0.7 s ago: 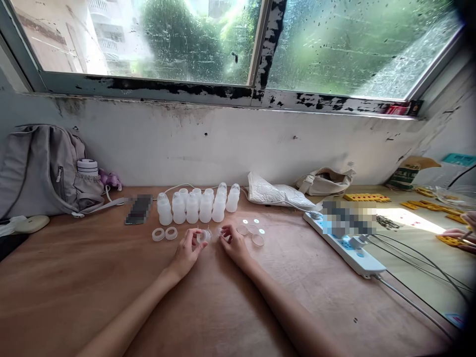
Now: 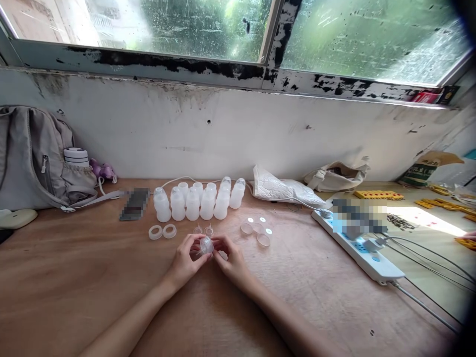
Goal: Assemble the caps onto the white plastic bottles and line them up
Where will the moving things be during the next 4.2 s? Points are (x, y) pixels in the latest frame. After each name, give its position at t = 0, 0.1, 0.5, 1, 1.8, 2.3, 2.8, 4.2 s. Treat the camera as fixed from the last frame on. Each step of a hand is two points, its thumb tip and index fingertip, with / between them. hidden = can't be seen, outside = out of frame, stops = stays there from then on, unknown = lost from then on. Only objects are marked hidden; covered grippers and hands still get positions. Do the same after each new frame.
white screw ring: (205, 246) (205, 246) (209, 247) (211, 248) (208, 254) (207, 254) (208, 259) (206, 254)
clear silicone nipple: (207, 244) (207, 244) (211, 247) (212, 248) (209, 252) (208, 253) (208, 256) (206, 252)
left hand: (208, 254)/(207, 239) (208, 254)/(207, 240) (209, 257)/(207, 241) (208, 258)/(208, 244) (206, 259)/(208, 250) (205, 258)/(209, 247) (208, 254)/(209, 253) (204, 257)/(206, 249)
right hand: (214, 252)/(210, 242) (214, 251)/(212, 241) (219, 245)/(218, 238) (213, 250)/(211, 245) (212, 257)/(209, 250) (211, 256)/(209, 249) (210, 252)/(210, 254) (209, 257)/(208, 249)

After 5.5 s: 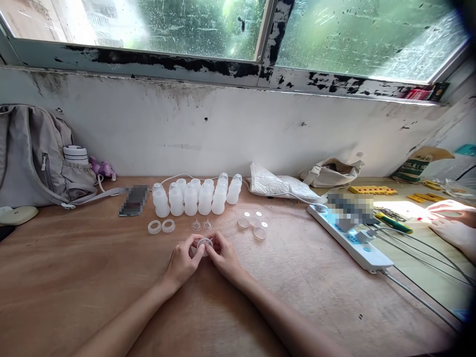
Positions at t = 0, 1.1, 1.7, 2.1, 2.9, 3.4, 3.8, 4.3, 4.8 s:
white screw ring: (205, 246) (205, 245) (205, 251) (200, 247) (198, 249) (207, 239) (225, 237) stops
clear silicone nipple: (205, 244) (205, 243) (205, 248) (201, 245) (204, 249) (213, 239) (231, 234) stops
left hand: (202, 246)/(205, 241) (201, 249)/(204, 241) (203, 247)/(204, 246) (201, 248)/(200, 241) (203, 247)/(203, 243) (205, 246)/(204, 233) (206, 174)/(206, 173) (217, 183)/(209, 180) (214, 175)/(209, 172)
right hand: (206, 245)/(206, 244) (208, 248)/(205, 243) (208, 246)/(207, 249) (207, 248)/(202, 244) (208, 240)/(209, 245) (217, 233)/(217, 238) (231, 223)/(235, 233) (230, 225)/(235, 234) (228, 226)/(234, 235)

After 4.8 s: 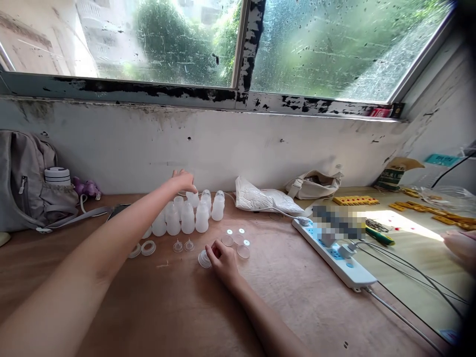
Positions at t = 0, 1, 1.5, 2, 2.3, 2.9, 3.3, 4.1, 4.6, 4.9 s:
white screw ring: (205, 259) (202, 245) (198, 246) (193, 256) (193, 259) (188, 259) (187, 260) (190, 266) (192, 258) (199, 265)
clear silicone nipple: (207, 255) (208, 246) (204, 247) (199, 254) (200, 256) (196, 257) (194, 258) (197, 262) (198, 255) (205, 259)
white plastic bottle: (193, 198) (173, 267) (176, 263) (173, 271) (172, 273) (166, 273) (166, 274) (170, 276) (176, 273) (184, 285)
left hand: (195, 193)/(191, 190) (172, 259)/(162, 243) (182, 270)/(177, 242) (175, 277)/(181, 254) (174, 280)/(182, 256) (170, 276)/(179, 257) (169, 275)/(179, 257) (175, 284)/(182, 260) (183, 283)/(183, 257) (191, 297)/(198, 289)
right hand: (208, 246)/(213, 256) (211, 243)/(210, 244) (209, 244)/(208, 245) (204, 248)/(204, 255) (204, 248)/(207, 258) (201, 252)/(201, 257) (199, 254)/(198, 254) (199, 252)/(212, 267) (188, 263)/(192, 258) (186, 266)/(187, 263)

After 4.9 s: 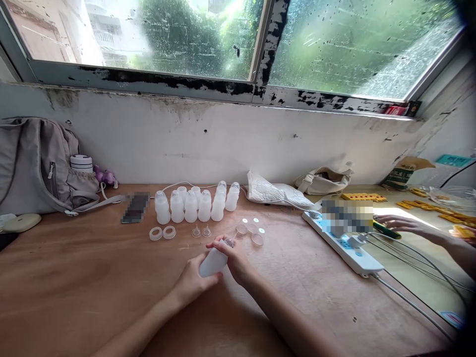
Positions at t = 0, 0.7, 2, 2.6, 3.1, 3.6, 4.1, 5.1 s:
white screw ring: (224, 247) (211, 242) (213, 245) (218, 252) (225, 261) (227, 265) (235, 213) hidden
clear silicone nipple: (229, 242) hidden (220, 242) (225, 249) (231, 258) (233, 261) (241, 212) hidden
white plastic bottle: (212, 263) (197, 266) (199, 253) (203, 258) (208, 266) (211, 273) (213, 215) (206, 194)
clear dome cap: (257, 238) (257, 238) (238, 230) (226, 248) (232, 259) (234, 262) (243, 212) hidden
left hand: (219, 273)/(222, 268) (206, 261)/(213, 263) (203, 260)/(203, 242) (204, 266)/(206, 247) (209, 274)/(213, 254) (211, 277)/(214, 259) (191, 245)/(183, 226) (173, 238)/(174, 229)
right hand: (215, 246)/(213, 245) (204, 236)/(200, 234) (241, 222)/(240, 228) (228, 242)/(227, 245) (234, 242)/(231, 257) (236, 245)/(232, 260) (244, 212)/(240, 207) (207, 187)/(209, 183)

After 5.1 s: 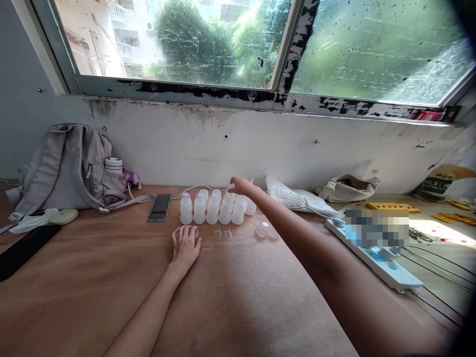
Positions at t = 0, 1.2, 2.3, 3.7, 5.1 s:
white screw ring: (193, 232) (218, 246) (230, 255) (230, 262) (233, 265)
clear silicone nipple: (228, 234) (227, 234) (232, 257) (230, 261) (232, 263)
left hand: (198, 238)/(199, 229) (221, 250)/(222, 239) (232, 262)/(231, 247) (229, 265)/(231, 257) (234, 258)/(233, 263)
right hand: (229, 190)/(231, 186) (230, 237)/(229, 232) (244, 260)/(238, 244) (233, 261)/(232, 256) (233, 256)/(234, 261)

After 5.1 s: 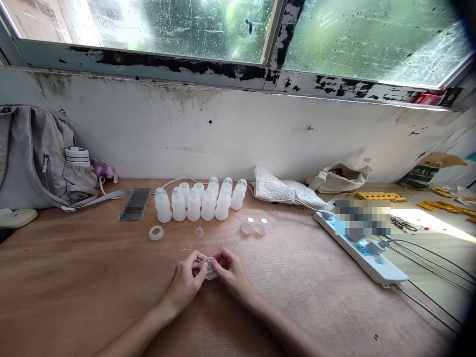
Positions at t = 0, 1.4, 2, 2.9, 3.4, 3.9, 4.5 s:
white screw ring: (210, 269) (210, 271) (209, 265) (209, 272) (204, 269) (206, 260) (208, 263)
left hand: (210, 262)/(209, 267) (210, 264)/(208, 267) (208, 266)/(211, 259) (208, 267)/(209, 268) (208, 266)/(206, 259) (211, 267)/(208, 250) (212, 273)/(209, 254)
right hand: (209, 260)/(211, 264) (209, 261)/(211, 265) (213, 261)/(213, 261) (213, 267)/(217, 270) (214, 259)/(212, 254) (219, 254)/(218, 259) (220, 256)/(220, 255)

